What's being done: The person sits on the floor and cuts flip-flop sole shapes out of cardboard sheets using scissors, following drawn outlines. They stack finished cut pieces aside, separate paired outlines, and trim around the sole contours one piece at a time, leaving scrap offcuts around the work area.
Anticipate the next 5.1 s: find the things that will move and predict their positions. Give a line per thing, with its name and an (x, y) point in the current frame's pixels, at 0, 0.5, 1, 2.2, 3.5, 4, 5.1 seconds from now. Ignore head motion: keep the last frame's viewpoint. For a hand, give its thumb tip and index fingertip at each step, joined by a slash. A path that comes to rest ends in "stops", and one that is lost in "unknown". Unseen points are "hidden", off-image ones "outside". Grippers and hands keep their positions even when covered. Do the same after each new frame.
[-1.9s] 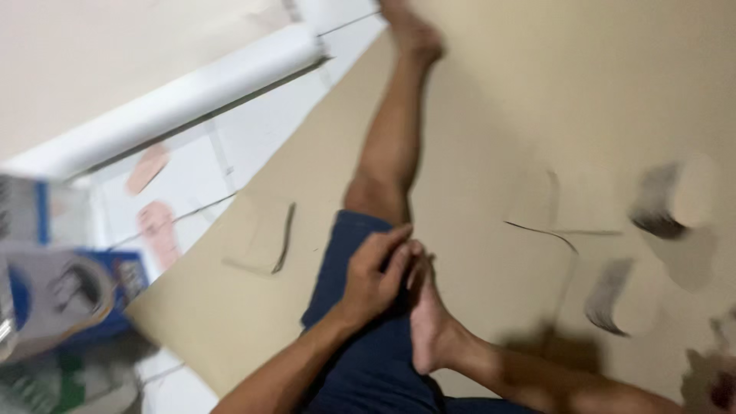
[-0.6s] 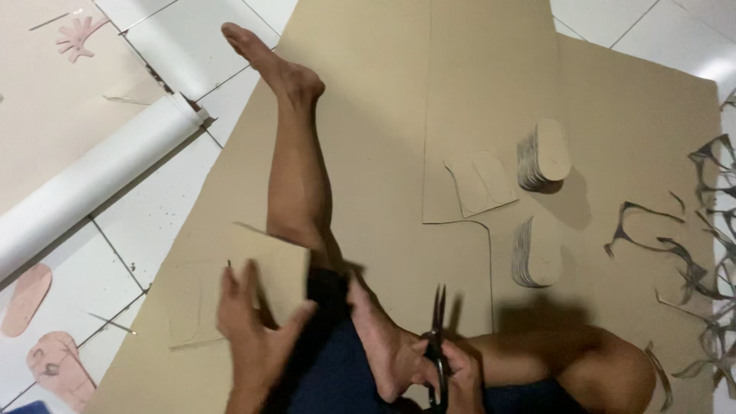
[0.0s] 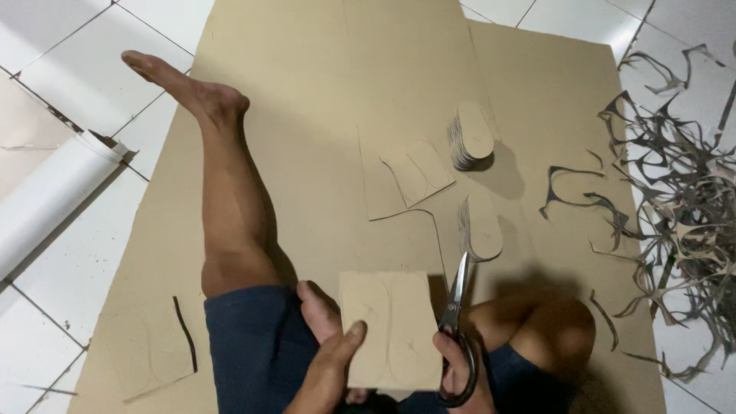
black-handled scissors: (452, 319) (414, 363) (420, 370) (424, 372) (445, 392) (443, 405) (435, 395)
cardboard sheet with sole outlines: (390, 329) (347, 253) (364, 265) (369, 271) (400, 341) (395, 345) (444, 335)
left hand: (357, 318)/(366, 322) (358, 305)/(367, 297) (370, 318)/(383, 323) (377, 324)/(384, 339) (395, 352)/(405, 376) (371, 334)/(386, 333) (386, 356)/(399, 361)
right hand: (431, 357)/(432, 332) (422, 392)/(388, 353) (431, 400)/(390, 348) outside/(415, 394) (425, 395)/(418, 377) (419, 402)/(414, 386) (415, 410)/(408, 389)

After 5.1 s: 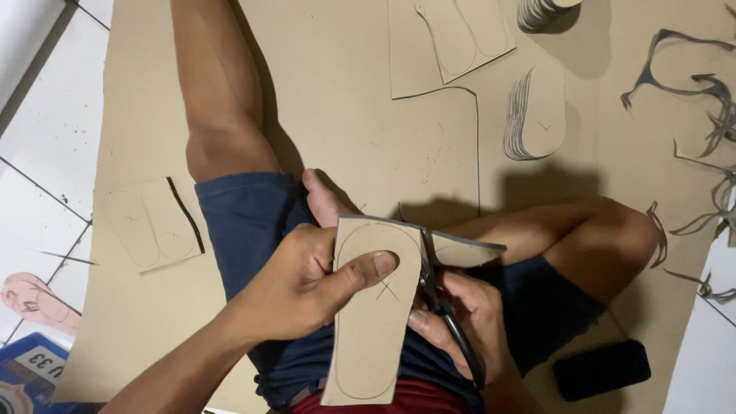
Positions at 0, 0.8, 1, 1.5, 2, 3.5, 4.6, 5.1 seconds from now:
black-handled scissors: (437, 301) (428, 304) (433, 291) (440, 295) (450, 300) (436, 310) (429, 324) (436, 319)
cardboard sheet with sole outlines: (460, 246) (445, 276) (423, 253) (371, 194) (394, 194) (394, 185) hidden hidden
cardboard sole cutout with gray back: (374, 308) (336, 316) (338, 279) (338, 278) (339, 276) (328, 223) (373, 267) (387, 292)
left hand: (382, 263)/(398, 268) (371, 283)/(379, 283) (354, 192)/(363, 195) (384, 263)/(396, 226) (387, 262)/(406, 238) (376, 258)/(374, 240) (376, 266)/(384, 273) (373, 261)/(389, 256)
right hand: (412, 315)/(407, 291) (410, 330)/(418, 319) (412, 316)/(414, 300) (420, 323)/(408, 280) (433, 331)/(421, 281) (438, 353)/(420, 313) (402, 327)/(398, 298) (415, 324)/(416, 313)

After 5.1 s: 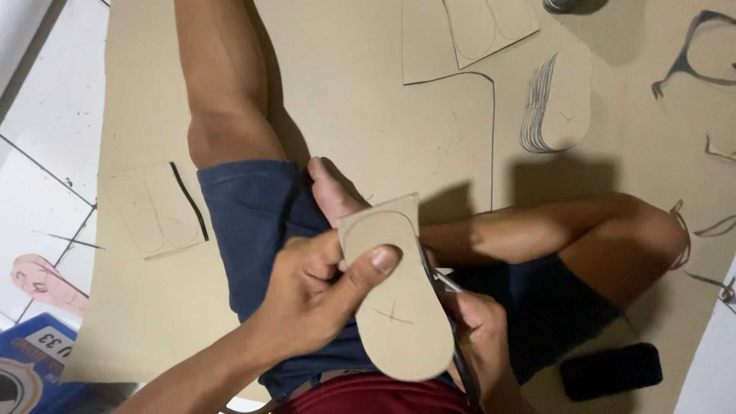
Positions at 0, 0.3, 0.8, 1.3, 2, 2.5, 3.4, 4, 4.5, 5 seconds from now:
black-handled scissors: (446, 316) (442, 296) (445, 326) (443, 321) (422, 310) (430, 293) (432, 305) (428, 314) (419, 308) (488, 282)
cardboard sheet with sole outlines: hidden hidden hidden (405, 216) (399, 236) (396, 222) (390, 194) (392, 191) (382, 194) (358, 181)
cardboard sole cutout with gray back: (397, 290) (408, 311) (407, 327) (390, 333) (329, 326) (331, 268) (333, 264) (329, 259) (324, 240) (424, 266)
left hand: (383, 257)/(400, 251) (393, 272)/(413, 264) (395, 282)/(419, 278) (395, 292)/(416, 294) (367, 289)/(358, 304) (378, 259)/(394, 233) (371, 261)/(384, 251) (363, 280)/(372, 268) (363, 268)/(366, 248) (390, 239)/(380, 191)
right hand: (424, 321)/(425, 310) (421, 327)/(417, 297) (413, 325)/(416, 310) (417, 331)/(417, 300) (402, 340)/(401, 315) (414, 321)/(406, 286) (429, 348)/(402, 296) (432, 364)/(401, 278) (416, 365)/(408, 323) (436, 309)/(433, 293)

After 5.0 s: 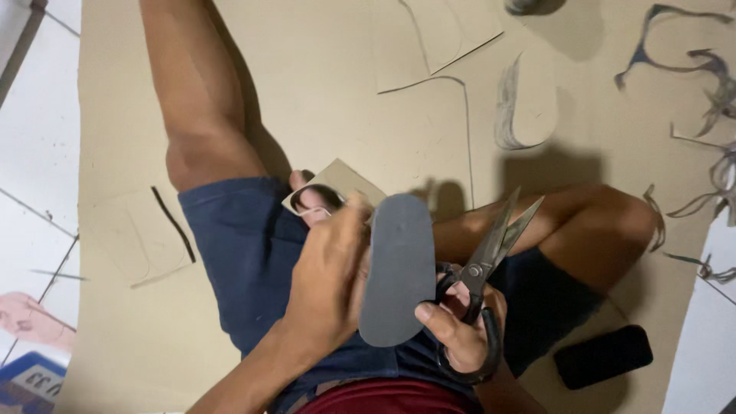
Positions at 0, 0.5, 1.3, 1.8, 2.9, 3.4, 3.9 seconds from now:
black-handled scissors: (474, 279) (454, 265) (483, 247) (580, 163) (423, 298) (426, 319) (422, 309)
cardboard sheet with sole outlines: (340, 193) (340, 193) (340, 193) (347, 202) (336, 278) (361, 320) (354, 335)
cardboard sole cutout with gray back: (397, 270) (406, 250) (437, 263) (609, 116) (527, 104) stops
left hand: (373, 246)/(358, 201) (392, 253)/(402, 244) (404, 275)/(430, 245) (374, 231)/(384, 197) (329, 231)/(350, 211) (361, 268)/(376, 246) (367, 277)/(383, 267)
right hand: (426, 310)/(423, 295) (432, 278)/(424, 268) (475, 264)/(447, 270) (574, 152)/(560, 157) (398, 299)/(390, 268) (394, 300)/(387, 269) (398, 314)/(394, 283)

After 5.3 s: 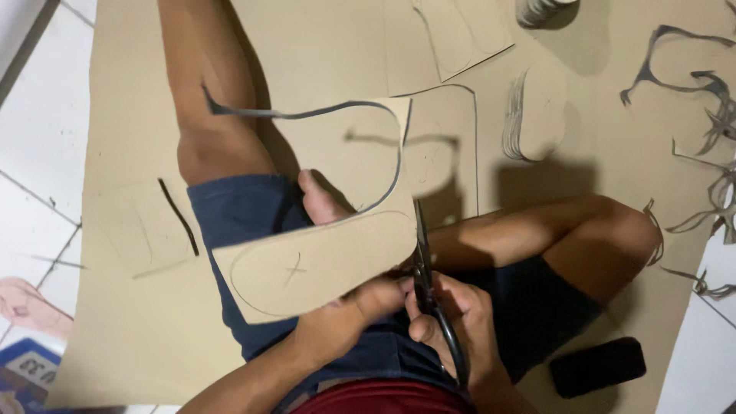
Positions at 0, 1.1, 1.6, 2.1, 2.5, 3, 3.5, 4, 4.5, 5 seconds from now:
black-handled scissors: (425, 293) (431, 302) (424, 305) (420, 299) (425, 309) (447, 342) (447, 333) (433, 315) stops
cardboard sheet with sole outlines: (313, 262) (315, 252) (316, 227) (335, 208) (353, 232) (379, 269) (388, 297) (383, 317) (371, 328) (357, 330)
thin gray cardboard offcut: (385, 121) (446, 156) (467, 167) (526, 143) (543, 133) (562, 163) (513, 236) (467, 231) (422, 226) (449, 225)
left hand: (387, 273)/(392, 233) (375, 261)/(382, 257) (376, 270)/(382, 261) (356, 240)/(368, 240) (369, 258)/(381, 264) (395, 285)/(408, 294) (381, 276)/(398, 248) (376, 278)/(399, 277) (376, 294)/(398, 293) (369, 299)/(388, 296)
right hand: (409, 327)/(400, 291) (428, 349)/(405, 294) (431, 357)/(407, 304) (415, 363)/(402, 315) (402, 351)/(423, 337) (409, 338)/(409, 310) (413, 326)/(410, 312) (412, 320)/(410, 314) (403, 334)/(402, 313) (413, 343)/(411, 319)

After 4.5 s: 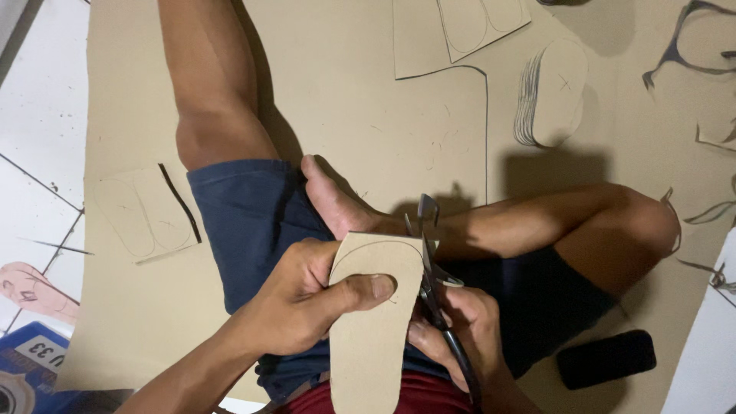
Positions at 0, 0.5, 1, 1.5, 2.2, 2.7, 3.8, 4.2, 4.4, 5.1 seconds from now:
black-handled scissors: (432, 301) (434, 306) (429, 284) (432, 293) (433, 302) (426, 298) (448, 284) (430, 254) (444, 236) (512, 257)
cardboard sheet with sole outlines: (371, 320) (358, 321) (331, 244) (321, 255) (324, 259) (322, 253) (355, 270) (394, 231) (386, 224) (436, 225)
thin gray cardboard offcut: (428, 213) (455, 212) (414, 176) (382, 171) (413, 159) (398, 156) (362, 150) stops
left hand: (378, 284)/(401, 283) (371, 289)/(391, 286) (390, 253)/(390, 220) (367, 247)/(384, 230) (374, 270)/(392, 250) (366, 276)/(379, 261) (374, 292)/(391, 263) (383, 254)/(390, 221) (371, 242)/(382, 219) (425, 218)/(430, 194)
right hand: (406, 325)/(405, 303) (416, 334)/(415, 310) (407, 321)/(411, 293) (422, 339)/(404, 290) (430, 345)/(419, 304) (430, 356)/(409, 309) (410, 323)/(412, 300) (417, 241)/(381, 247) (434, 235)/(411, 247) (477, 268)/(456, 259)

